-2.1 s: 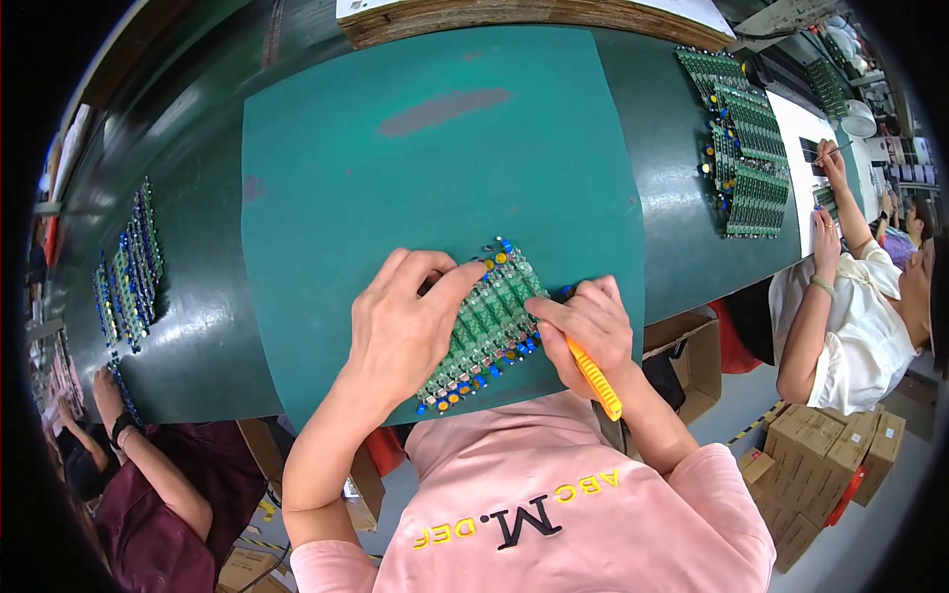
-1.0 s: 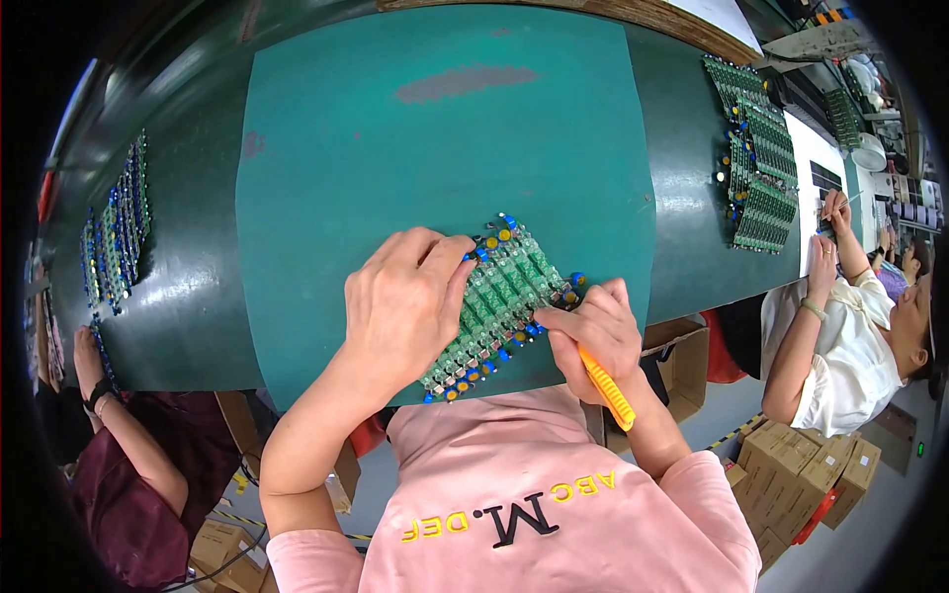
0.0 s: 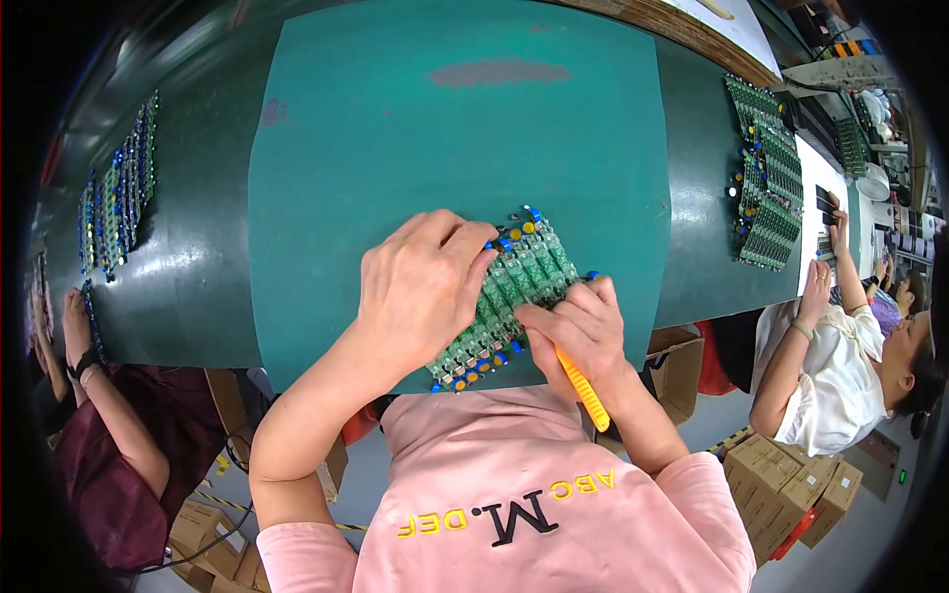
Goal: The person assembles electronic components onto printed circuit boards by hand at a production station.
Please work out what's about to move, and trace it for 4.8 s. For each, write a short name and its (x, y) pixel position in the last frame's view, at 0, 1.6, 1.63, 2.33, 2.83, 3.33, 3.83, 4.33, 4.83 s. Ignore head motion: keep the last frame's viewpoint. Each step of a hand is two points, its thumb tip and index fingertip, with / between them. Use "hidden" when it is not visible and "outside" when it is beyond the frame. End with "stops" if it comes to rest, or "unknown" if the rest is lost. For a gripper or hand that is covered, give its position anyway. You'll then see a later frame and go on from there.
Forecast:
wide green circuit board panel: (501, 298) (486, 310) (486, 311) (481, 317) (484, 311) (480, 310) (474, 314) (470, 313) (467, 318)
yellow utility knife: (580, 385) (563, 402) (561, 402) (556, 415) (553, 425) (537, 420) (522, 425) (510, 426) (505, 438)
left hand: (473, 254)/(483, 234) (439, 292)/(450, 272) (438, 292)/(449, 272) (433, 295)/(450, 277) (425, 293)/(434, 275) stops
right hand: (530, 330)/(519, 315) (506, 346)/(494, 330) (506, 346)/(494, 330) (503, 359)/(489, 347) (496, 362)/(482, 349) (482, 363)/(469, 351) (473, 368)/(457, 357) (461, 371)/(443, 361) (448, 381)/(430, 376)

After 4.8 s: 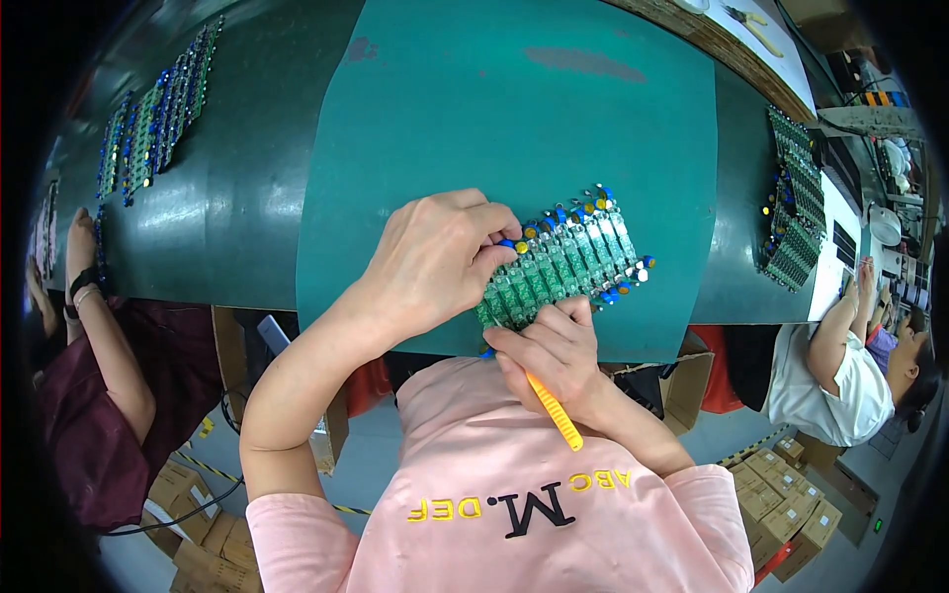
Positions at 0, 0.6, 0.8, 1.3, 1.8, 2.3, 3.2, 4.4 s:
wide green circuit board panel: (555, 268) (555, 272) (550, 273) (345, 212) (196, 240) (176, 230) stops
yellow utility knife: (552, 408) (642, 287) (660, 259) (573, 140) (526, 188) (753, 90) (797, 37) hidden
stack of green circuit board strips: (185, 92) (185, 92) (185, 92) (185, 92) (185, 92) (185, 92) (213, 78) (365, 116)
left hand: (492, 251)/(502, 237) (531, 262)/(516, 229) (517, 247)/(505, 225) (293, 231)/(289, 214) (158, 260)/(166, 260) (232, 231)/(222, 206) (222, 88)/(187, 97) (352, 155)/(339, 107)
right hand: (497, 345)/(484, 335) (632, 245)/(632, 225) (630, 241)/(637, 217) (475, 113)/(479, 75) (532, 122)/(538, 98) (782, 82)/(784, 61) outside unknown

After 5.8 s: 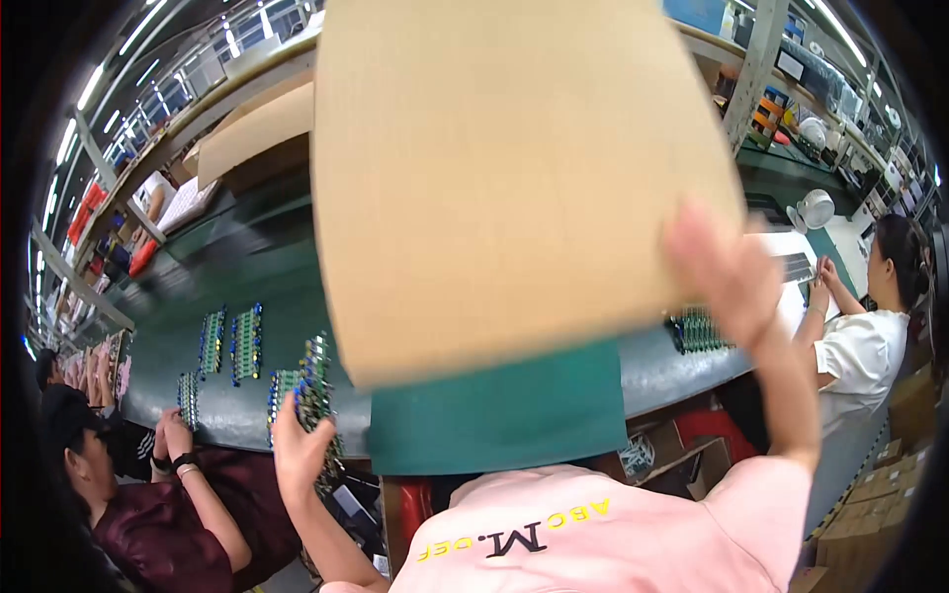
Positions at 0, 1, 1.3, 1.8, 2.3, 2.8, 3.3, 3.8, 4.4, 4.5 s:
stack of green circuit board strips: (314, 393) (391, 374) (402, 387) (393, 400) (399, 341) stops
brown cardboard sheet: (519, 170) (511, 346) stops
cutting pliers with pale yellow handles: (603, 194) (603, 194) (603, 194) (603, 194) (601, 195) (607, 186) (589, 274) (489, 355) (523, 310) (542, 327)
green circuit board strip with blue components: hidden hidden hidden hidden hidden hidden (363, 371) (460, 361) (504, 382) (498, 373)
thin green circuit board edge rail: hidden hidden hidden hidden hidden hidden hidden (474, 346) (517, 378) (508, 369)
left hand: (323, 424)/(315, 399) (392, 389)/(381, 370) (401, 406)/(390, 388) (394, 415)/(379, 398) (400, 351)/(376, 332) (391, 354)/(366, 344) (366, 358)/(353, 356) (447, 333)/(439, 320) (483, 328)/(491, 339) (473, 323)/(484, 334)
right hand: (692, 249)/(661, 230) (601, 353)/(612, 323) (604, 331)/(610, 320) (601, 345)/(614, 314) (619, 198)/(610, 180) (607, 193)/(619, 193) (603, 274)/(586, 267) (473, 382)/(470, 373) (511, 330)/(510, 329) (523, 345)/(524, 342)

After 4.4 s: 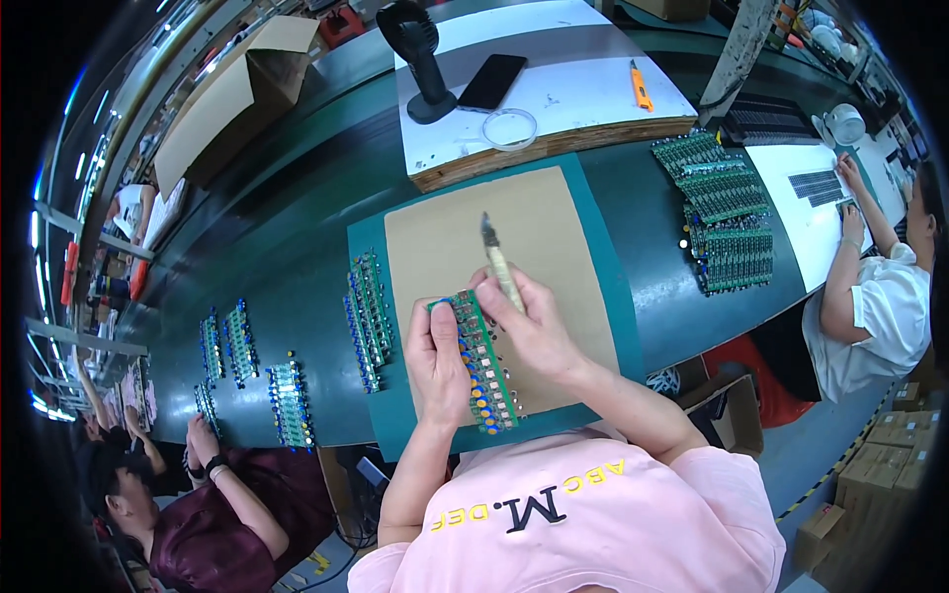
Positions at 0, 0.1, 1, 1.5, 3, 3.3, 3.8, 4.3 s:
cutting pliers with pale yellow handles: (498, 262) (524, 280) (510, 333) (503, 343) (479, 348) (521, 292) (537, 287) (604, 270)
green circuit board strip with blue components: (480, 363) (473, 352) (483, 347) (477, 370) (451, 341) (503, 332) (512, 321) (571, 286)
small cluster of circuit board pieces: hidden hidden hidden hidden hidden (435, 317) (485, 304) (549, 193)
thin green circuit board edge rail: (495, 356) (485, 345) (497, 338) (482, 366) (457, 327) (523, 271) (532, 261) (607, 249)
left hand: (444, 304)/(460, 311) (433, 298)/(450, 305) (442, 304)/(463, 313) (431, 293)/(464, 320) (401, 279)/(421, 312) (410, 278)/(426, 312) (462, 264)/(465, 298) (537, 167)/(522, 186)
right hand: (483, 295)/(484, 292) (500, 310)/(502, 305) (502, 358)/(513, 346) (497, 368)/(498, 374) (469, 364)/(473, 351) (496, 330)/(486, 313) (530, 301)/(509, 278) (587, 277)/(574, 257)

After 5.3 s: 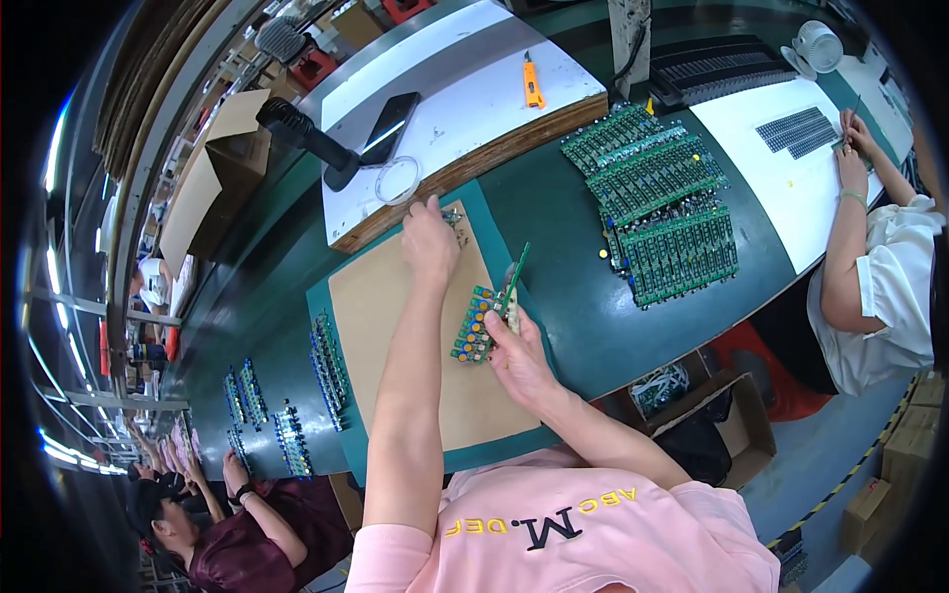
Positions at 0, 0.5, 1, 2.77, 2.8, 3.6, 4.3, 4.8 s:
cutting pliers with pale yellow handles: (512, 304) (511, 301) (508, 307) (476, 362) (478, 362) (469, 374) stops
green circuit board strip with blue components: (477, 325) (477, 325) (474, 328) (438, 358) (439, 358) (423, 346) stops
thin green circuit board edge rail: (516, 279) (515, 277) (510, 281) (428, 315) (431, 315) (415, 305) stops
left hand: (439, 206)/(424, 216) (443, 228)/(437, 215) (431, 240)/(428, 233) (402, 340)/(427, 343) (402, 340)/(427, 343) (384, 315)/(405, 338) (383, 320)/(405, 343) (389, 309)/(411, 332)
right hand: (490, 315)/(483, 302) (489, 316)/(484, 303) (485, 321)/(480, 306) (472, 387)/(481, 371) (472, 388)/(481, 373) (464, 395)/(472, 380) stops

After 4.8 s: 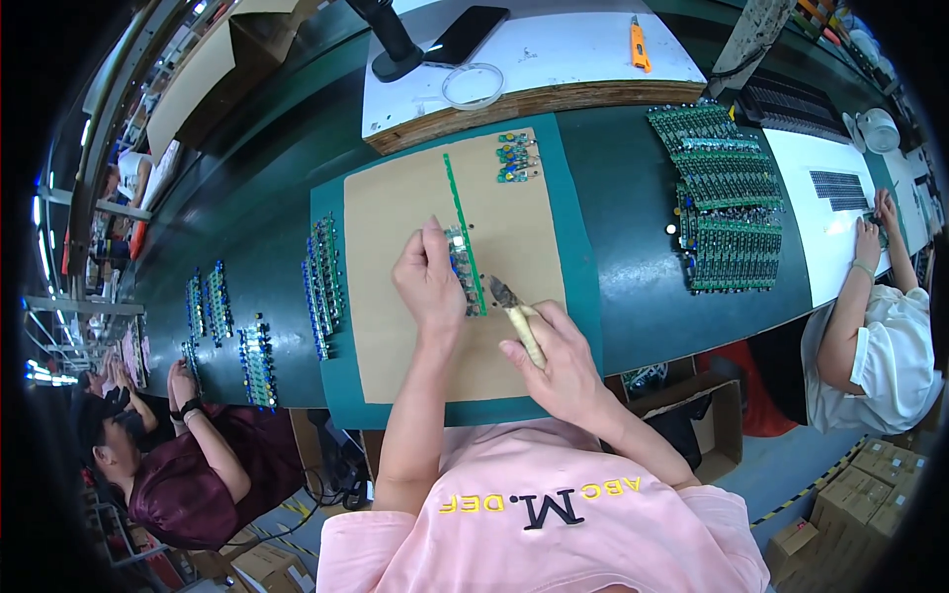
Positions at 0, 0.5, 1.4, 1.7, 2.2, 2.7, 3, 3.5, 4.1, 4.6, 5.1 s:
cutting pliers with pale yellow handles: (516, 316) (501, 327) (500, 340) (507, 326) (645, 443) (631, 395) (700, 399) (627, 252) (572, 255) (595, 233) (590, 231)
green circuit board strip with blue components: (463, 271) (459, 273) (453, 275) (448, 281) (466, 267) (458, 288) (537, 331) (501, 304) (501, 270) (522, 226) (520, 217)
thin green circuit board edge rail: (466, 234) (462, 234) (456, 233) (469, 206) (696, 397) hidden hidden hidden hidden hidden hidden
right hand: (502, 346)/(511, 332) (499, 356)/(509, 338) (493, 376)/(497, 380) (495, 356)/(501, 350) (634, 451)/(618, 460) (649, 391)/(637, 386) (703, 418)/(685, 390) (600, 276)/(574, 289) (576, 271)/(556, 292) (575, 239)/(558, 245) (571, 240)/(554, 247)

